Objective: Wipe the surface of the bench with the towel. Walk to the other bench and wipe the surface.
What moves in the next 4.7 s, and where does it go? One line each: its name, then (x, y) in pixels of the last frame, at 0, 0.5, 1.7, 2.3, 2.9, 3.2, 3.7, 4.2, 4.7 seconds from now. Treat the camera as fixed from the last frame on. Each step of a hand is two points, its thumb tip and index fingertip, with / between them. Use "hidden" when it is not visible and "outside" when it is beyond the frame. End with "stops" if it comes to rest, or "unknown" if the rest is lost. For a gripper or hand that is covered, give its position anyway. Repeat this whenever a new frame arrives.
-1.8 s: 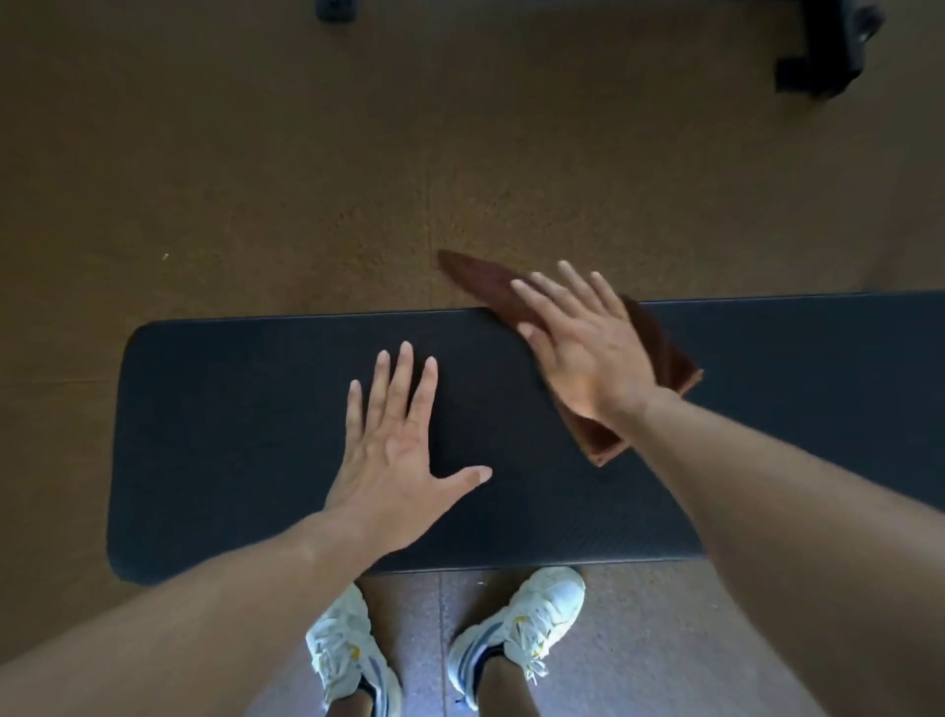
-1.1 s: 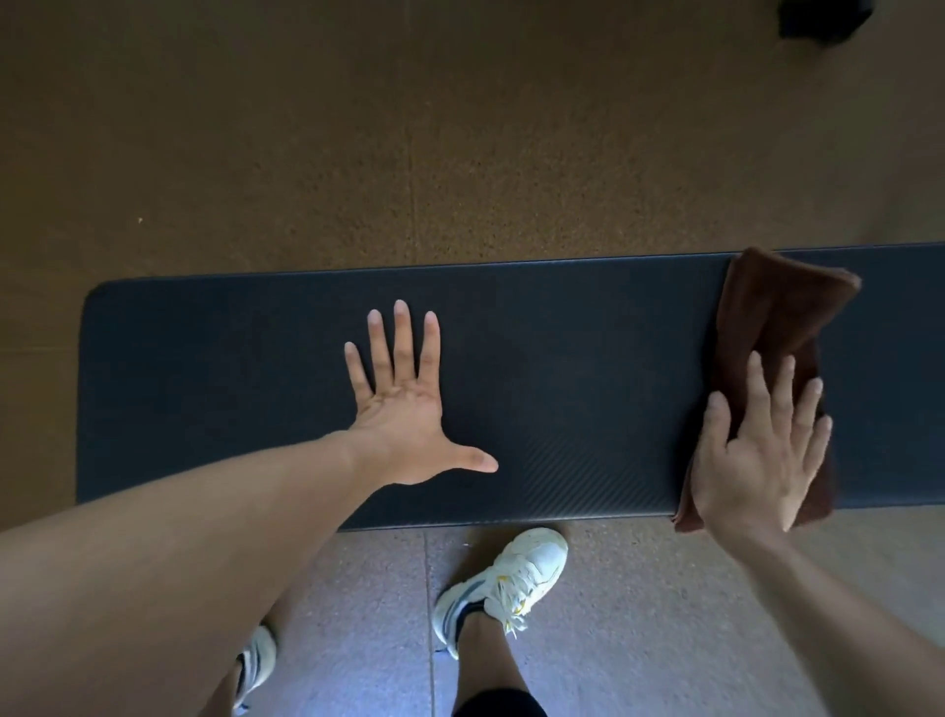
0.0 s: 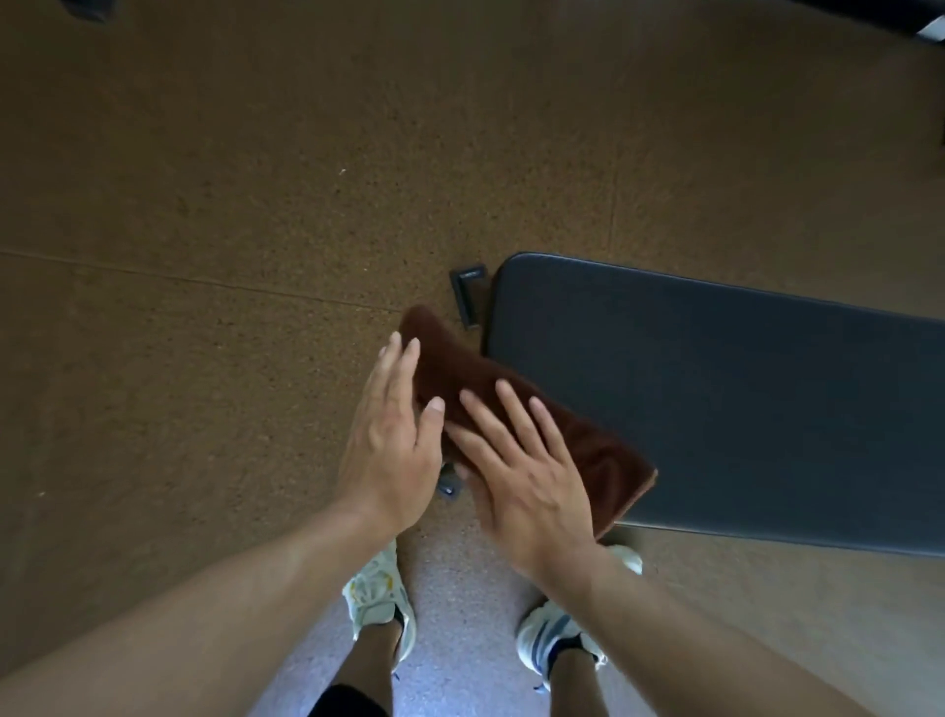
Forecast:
brown towel: (524, 426) (543, 330) (776, 467) (812, 477) (692, 684) outside hidden hidden hidden
left hand: (434, 395)/(413, 336) (402, 398)/(375, 349) (736, 474)/(734, 406) (747, 530)/(747, 461) (636, 587)/(649, 593) outside unknown
right hand: (469, 463)/(458, 422) (471, 292)/(470, 277) (763, 519)/(743, 468) (815, 558)/(821, 519) (754, 684)/(716, 654) unknown

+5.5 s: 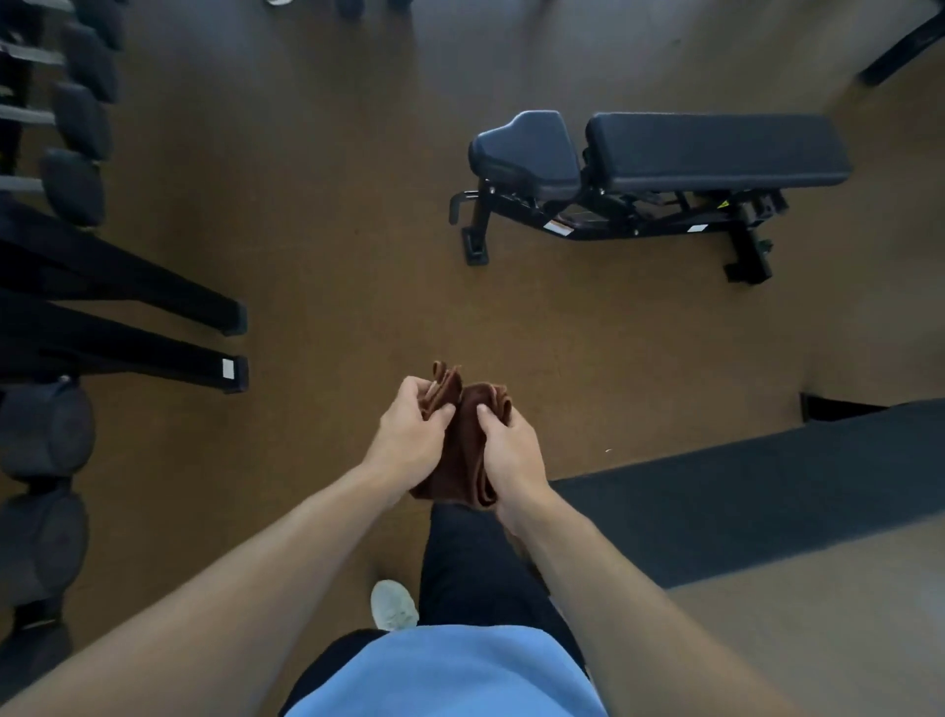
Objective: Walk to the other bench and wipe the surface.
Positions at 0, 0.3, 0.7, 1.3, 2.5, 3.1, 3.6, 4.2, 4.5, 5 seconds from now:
brown towel: (462, 439) (503, 283) (586, 197) (599, 113) (537, 164) (516, 125) (486, 147) (552, 162) (553, 137) (566, 155)
left hand: (444, 396)/(444, 396) (506, 285)/(521, 271) (571, 182)/(590, 171) (507, 127)/(505, 129) (474, 123)/(468, 142) (458, 130)/(447, 147) (443, 166)/(434, 180) (513, 125)/(495, 123) (530, 158)/(494, 123) (531, 161)/(496, 122)
right hand: (484, 404)/(470, 397) (515, 250)/(497, 275) (597, 199)/(571, 208) (602, 108)/(602, 107) (519, 174)/(525, 154) (502, 110)/(510, 122) (471, 156)/(465, 150) (539, 160)/(554, 152) (546, 128)/(566, 122) (566, 146)/(583, 150)

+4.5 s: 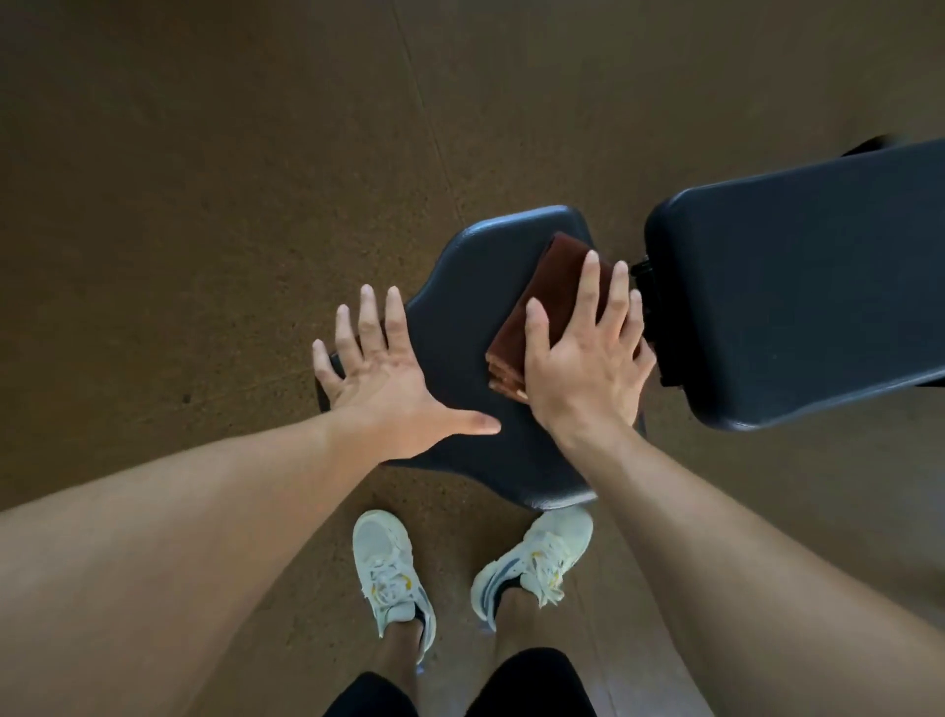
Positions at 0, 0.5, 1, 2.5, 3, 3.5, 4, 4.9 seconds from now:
brown towel: (561, 321) (607, 416) (498, 230) (564, 477) (588, 401) (547, 238) (626, 413) (472, 367)
left hand: (498, 415)/(383, 286) (502, 428)/(385, 285) (502, 427)/(387, 284) (471, 399)/(451, 305) (518, 376)/(495, 287) (516, 375)/(496, 288) (515, 375)/(497, 289) (265, 607)/(234, 530)
right hand: (538, 304)/(599, 258) (609, 409)/(656, 368) (480, 180)/(491, 197) (523, 490)/(549, 429) (563, 388)/(630, 350) (553, 197)/(569, 173) (631, 396)/(649, 363) (424, 376)/(465, 319)

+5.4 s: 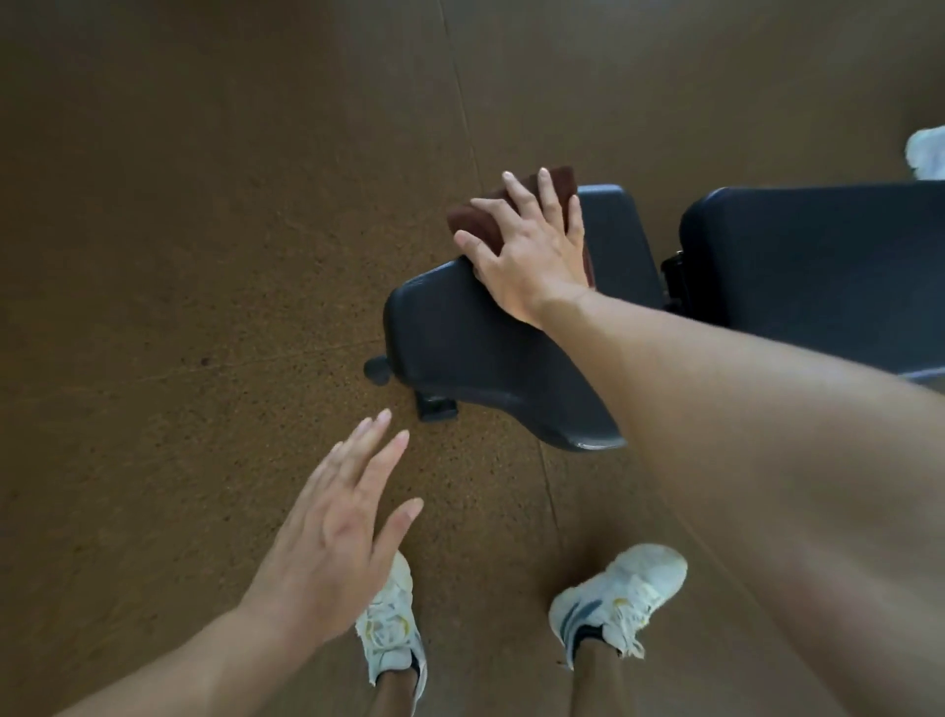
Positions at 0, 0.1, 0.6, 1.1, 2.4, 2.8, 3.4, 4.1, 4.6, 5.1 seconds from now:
brown towel: (524, 234) (525, 245) (796, 439) (843, 334) (857, 117) (800, 250) (808, 325) (879, 356) (854, 236) (905, 271)
left hand: (413, 499)/(401, 421) (444, 438)/(425, 369) (782, 348)/(731, 299) (716, 370)/(650, 287) (748, 371)/(659, 311) (751, 364)/(664, 304) (735, 374)/(654, 311) (724, 361)/(658, 309) (728, 326)/(662, 304) (913, 395)/(792, 253)
right hand: (464, 231)/(475, 199) (461, 270)/(474, 217) (785, 425)/(787, 391) (798, 308)/(800, 259) (858, 138)/(889, 100) (806, 323)/(806, 310) (768, 352)/(776, 290) (843, 382)/(831, 331) (825, 221)/(830, 177) (877, 235)/(892, 199)

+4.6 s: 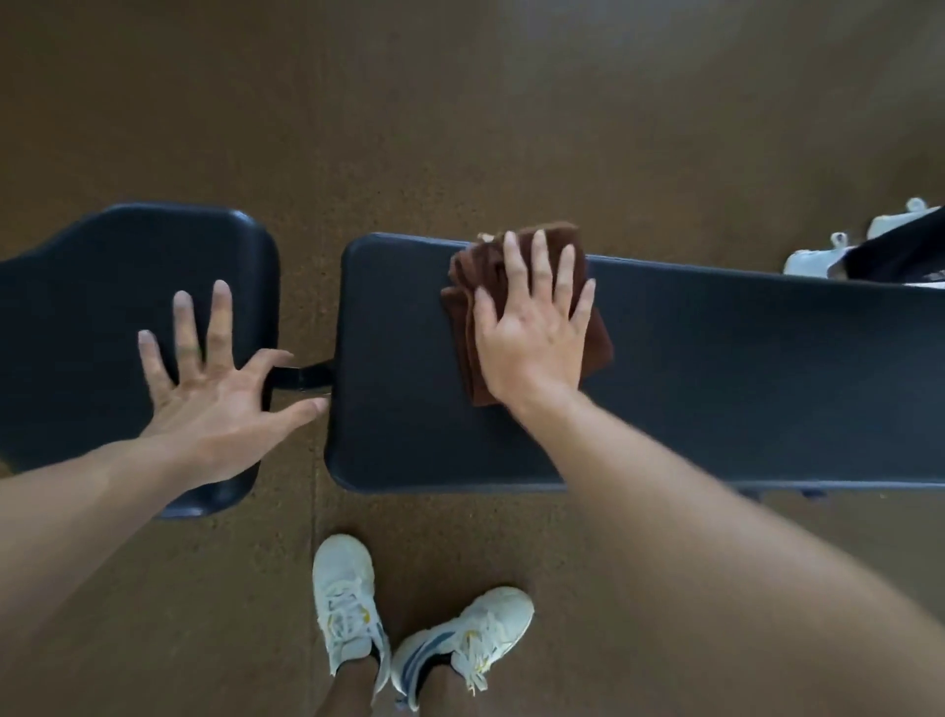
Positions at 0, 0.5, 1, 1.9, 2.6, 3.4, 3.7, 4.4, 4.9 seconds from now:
brown towel: (526, 313) (570, 364) (605, 441) (765, 441) (798, 389) (785, 362) (717, 322) (855, 390) (879, 311)
left hand: (328, 396)/(299, 354) (477, 519)/(435, 322) (488, 512)/(436, 315) (653, 492)/(584, 314) (755, 450)/(680, 285) (759, 441)/(669, 287) (675, 358)/(632, 263) (767, 414)/(766, 298) (750, 424)/(806, 309)
right hand: (482, 291)/(512, 241) (538, 317)/(581, 279) (561, 431)/(601, 382) (738, 409)/(771, 372) (762, 362)/(786, 318) (737, 350)/(753, 297) (666, 305)/(681, 259) (811, 382)/(824, 336) (849, 280)/(836, 247)

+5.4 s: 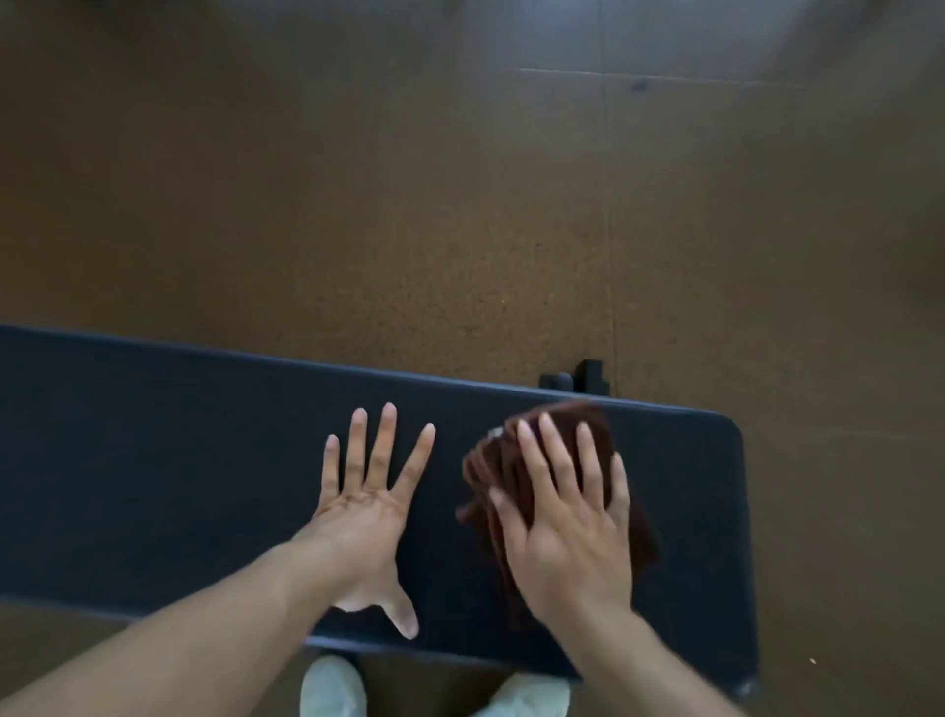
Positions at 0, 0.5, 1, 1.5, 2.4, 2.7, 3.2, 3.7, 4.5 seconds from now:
brown towel: (557, 506) (626, 617) (682, 636) (708, 472) outside outside outside outside (648, 596)
left hand: (418, 635)/(419, 423) (428, 646)/(520, 464) (610, 619)/(647, 417) (630, 629)/(654, 417) (769, 656)/(713, 569) (823, 693)/outside outside/(857, 716) (822, 637)/(791, 634) (615, 562)/(635, 565)
right hand: (497, 493)/(522, 430) (570, 604)/(606, 538) (638, 612)/(686, 558) (681, 425)/(712, 390) outside outside/(807, 692) outside outside (748, 544)/(771, 574)

